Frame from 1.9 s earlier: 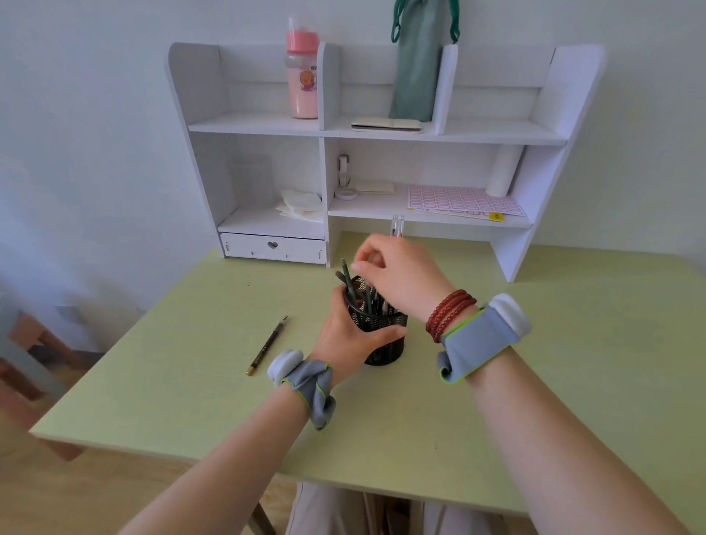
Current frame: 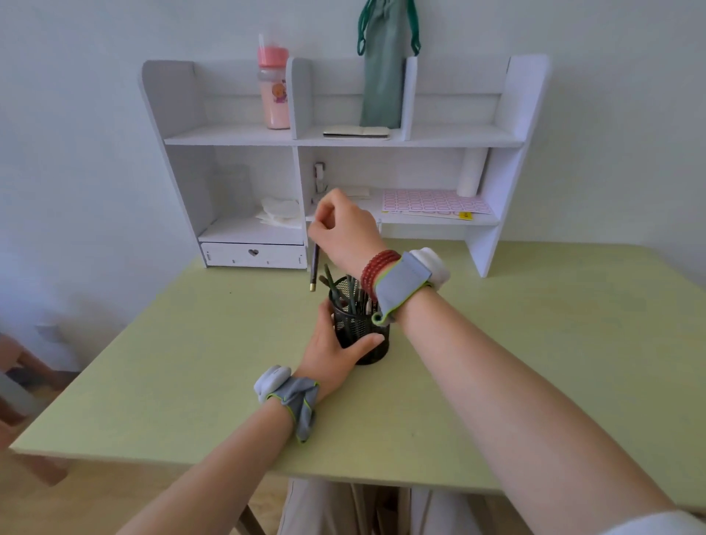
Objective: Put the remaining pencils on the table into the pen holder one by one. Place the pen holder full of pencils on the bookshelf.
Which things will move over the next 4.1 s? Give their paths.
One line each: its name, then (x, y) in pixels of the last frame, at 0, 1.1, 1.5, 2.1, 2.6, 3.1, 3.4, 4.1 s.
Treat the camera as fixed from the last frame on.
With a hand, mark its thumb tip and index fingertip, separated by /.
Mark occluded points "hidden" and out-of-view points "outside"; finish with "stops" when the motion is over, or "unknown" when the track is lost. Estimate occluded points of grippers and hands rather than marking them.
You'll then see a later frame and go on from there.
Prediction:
black mesh pen holder: (360, 323) (360, 323) (360, 323) (374, 315) (440, 178) (468, 93) (467, 102) (465, 106)
black pencil: (316, 256) (371, 310) (386, 303) (386, 303) (386, 303) hidden hidden hidden
left hand: (381, 335)/(344, 299) (384, 335)/(345, 294) (384, 338)/(346, 295) (385, 326)/(364, 293) (453, 177)/(423, 143) (486, 78)/(450, 56) (478, 83)/(447, 64) (460, 109)/(448, 99)
right hand: (314, 224)/(317, 220) (365, 283)/(366, 290) (412, 272)/(398, 261) (376, 342)/(381, 292) (443, 199)/(457, 141) (467, 109)/(482, 55) (464, 112)/(478, 68) (471, 122)/(480, 90)

